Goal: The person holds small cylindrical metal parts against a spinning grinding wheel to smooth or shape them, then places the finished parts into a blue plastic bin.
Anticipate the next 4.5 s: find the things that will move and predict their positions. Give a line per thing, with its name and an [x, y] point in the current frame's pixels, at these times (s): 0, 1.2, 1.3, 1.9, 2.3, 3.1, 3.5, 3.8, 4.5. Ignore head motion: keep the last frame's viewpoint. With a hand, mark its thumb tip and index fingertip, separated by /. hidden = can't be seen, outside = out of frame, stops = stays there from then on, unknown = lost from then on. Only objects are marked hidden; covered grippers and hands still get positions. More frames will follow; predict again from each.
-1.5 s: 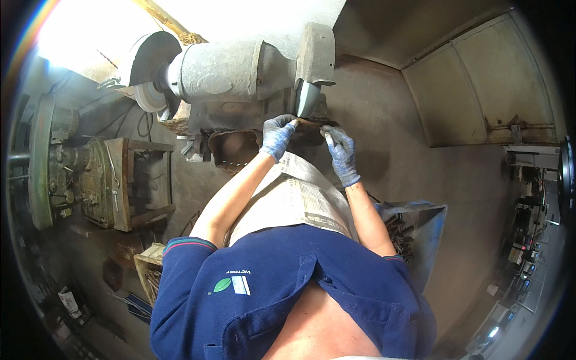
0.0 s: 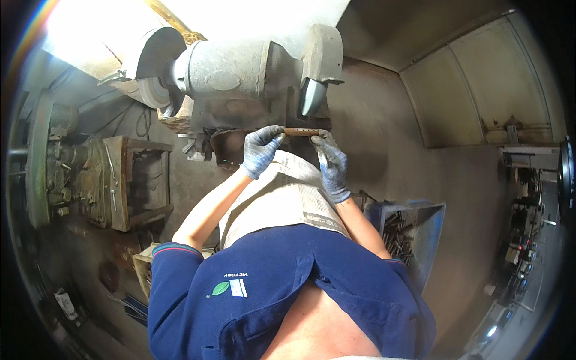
small perforated metal tube: hidden hidden hidden hidden [158, 265] [285, 163] [304, 149] [307, 142] [312, 125]
left hand: [282, 136]/[283, 130] [184, 227]/[185, 224] [169, 254]/[171, 251] [167, 262]/[165, 261] [149, 268]/[151, 267] [269, 158]/[276, 163] [283, 146]/[288, 148] [287, 144]/[290, 138] [296, 124]/[299, 122]
right hand: [317, 152]/[315, 140] [332, 188]/[330, 183] [324, 183]/[322, 178] [330, 180]/[326, 172] [330, 184]/[327, 174] [290, 186]/[296, 169] [312, 170]/[316, 159] [318, 163]/[318, 152] [324, 142]/[324, 133]

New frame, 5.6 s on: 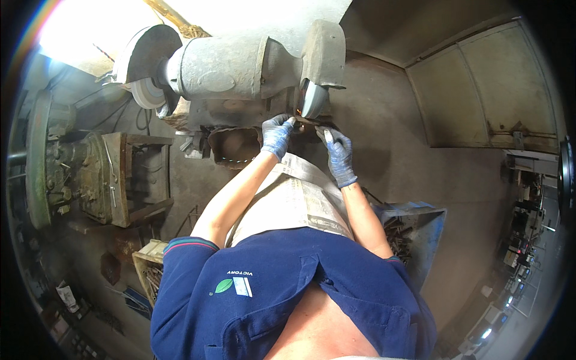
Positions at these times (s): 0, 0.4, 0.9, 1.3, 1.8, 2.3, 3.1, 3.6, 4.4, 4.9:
small perforated metal tube: [309, 122] [302, 120] [296, 124] [305, 146] [310, 145] [313, 140] [311, 128] [303, 121] [297, 118] [308, 143]
left hand: [295, 118]/[297, 118] [287, 117]/[290, 117] [278, 122]/[281, 120] [281, 146]/[285, 139] [284, 142]/[288, 138] [291, 135]/[293, 135] [292, 127]/[293, 125] [290, 119]/[292, 119] [282, 116]/[285, 117] [286, 143]/[288, 137]
right hand: [325, 133]/[321, 128] [319, 131]/[313, 127] [313, 140]/[311, 130] [313, 184]/[323, 159] [317, 182]/[328, 157] [319, 175]/[327, 152] [325, 150]/[324, 137] [320, 135]/[318, 129] [311, 131]/[309, 126] [311, 178]/[322, 156]

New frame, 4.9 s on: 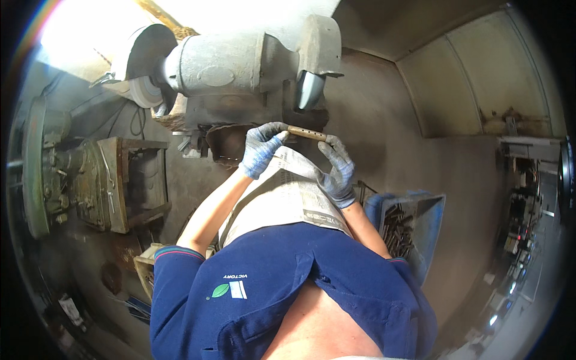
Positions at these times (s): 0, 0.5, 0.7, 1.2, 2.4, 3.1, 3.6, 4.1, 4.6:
small perforated metal tube: [307, 133] [388, 202] hidden hidden hidden hidden hidden hidden hidden
small perforated metal tube: hidden hidden hidden hidden hidden [270, 169] [300, 150] [307, 136] [307, 121]
left hand: [285, 134]/[287, 129] [291, 155]/[294, 153] [255, 160]/[258, 157] [178, 231]/[179, 228] [157, 289]/[155, 288] [255, 179]/[253, 168] [281, 155]/[282, 145] [290, 137]/[290, 130] [288, 122]/[290, 118]
right hand: [312, 166]/[322, 144] [375, 224]/[391, 211] [397, 243]/[405, 241] [344, 178]/[342, 171] [341, 168]/[339, 165] [286, 190]/[288, 172] [311, 168]/[311, 157] [319, 158]/[318, 147] [318, 141]/[319, 130]

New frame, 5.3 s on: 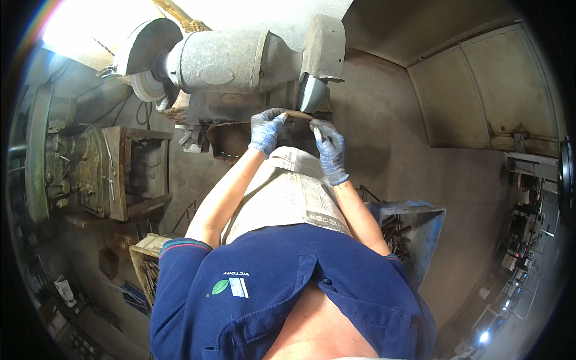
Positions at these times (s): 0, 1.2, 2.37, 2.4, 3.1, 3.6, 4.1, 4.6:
small perforated metal tube: [300, 115] [294, 122] [305, 125] [305, 125] [311, 118] [302, 116] [299, 114] [293, 123]
left hand: [287, 115]/[289, 112] [274, 122]/[276, 118] [286, 125]/[287, 122] [286, 125]/[287, 122] [297, 114]/[300, 114] [288, 111]/[290, 113] [286, 111]/[288, 112] [272, 123]/[274, 120]
right hand: [313, 129]/[313, 123] [310, 140]/[308, 129] [321, 143]/[318, 133] [321, 142]/[319, 132] [329, 131]/[325, 126] [318, 126]/[315, 122] [316, 125]/[311, 121] [308, 144]/[306, 133]

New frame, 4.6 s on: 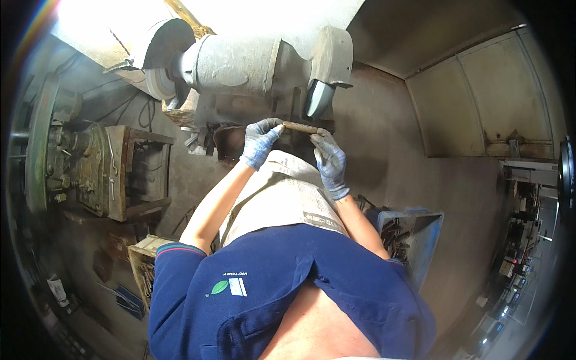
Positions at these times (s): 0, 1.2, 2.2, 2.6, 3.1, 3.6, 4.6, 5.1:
small perforated metal tube: [301, 128] [315, 123] [347, 182] hidden hidden hidden hidden hidden
small perforated metal tube: hidden hidden hidden hidden hidden hidden [158, 224] [260, 177]
left hand: [280, 127]/[282, 125] [302, 117]/[305, 118] [300, 158]/[303, 153] [250, 160]/[252, 158] [194, 197]/[196, 196] [169, 251]/[171, 254] [162, 232]/[160, 223] [248, 189]/[260, 177]
right hand: [315, 147]/[313, 137] [334, 135]/[328, 131] [336, 213]/[355, 198] [345, 234]/[359, 225] [337, 181]/[335, 174] [307, 170]/[305, 164] [294, 177]/[289, 169] [278, 195]/[274, 178]

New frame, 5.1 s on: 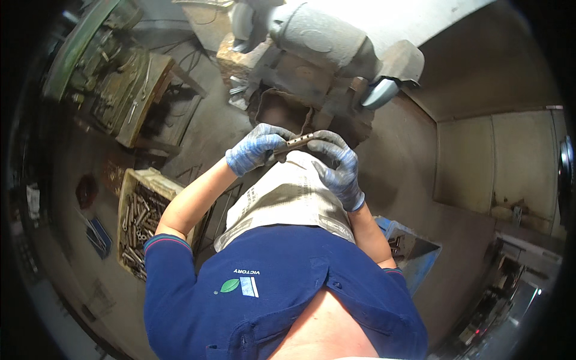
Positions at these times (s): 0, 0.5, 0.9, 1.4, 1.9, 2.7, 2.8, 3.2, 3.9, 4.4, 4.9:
small perforated metal tube: [299, 140] [347, 131] [360, 131] [365, 118] [362, 117] [359, 116] [355, 111] [347, 106] [367, 120] [365, 124] [367, 119]
left hand: [285, 147]/[296, 143] [327, 122]/[329, 121] [345, 122]/[346, 121] [349, 112]/[350, 111] [353, 110]/[354, 111] [349, 109]/[351, 110] [345, 105]/[347, 106] [335, 101]/[337, 101] [346, 113]/[349, 111] [352, 109]/[347, 116] [351, 113]/[351, 112]
right hand: [311, 164]/[313, 146] [357, 151]/[356, 144] [369, 150]/[367, 142] [373, 135]/[374, 129] [373, 134]/[370, 128] [373, 130]/[367, 126] [369, 126]/[363, 123] [357, 124]/[354, 118] [368, 151]/[376, 135] [365, 150]/[375, 137] [372, 144]/[376, 133]

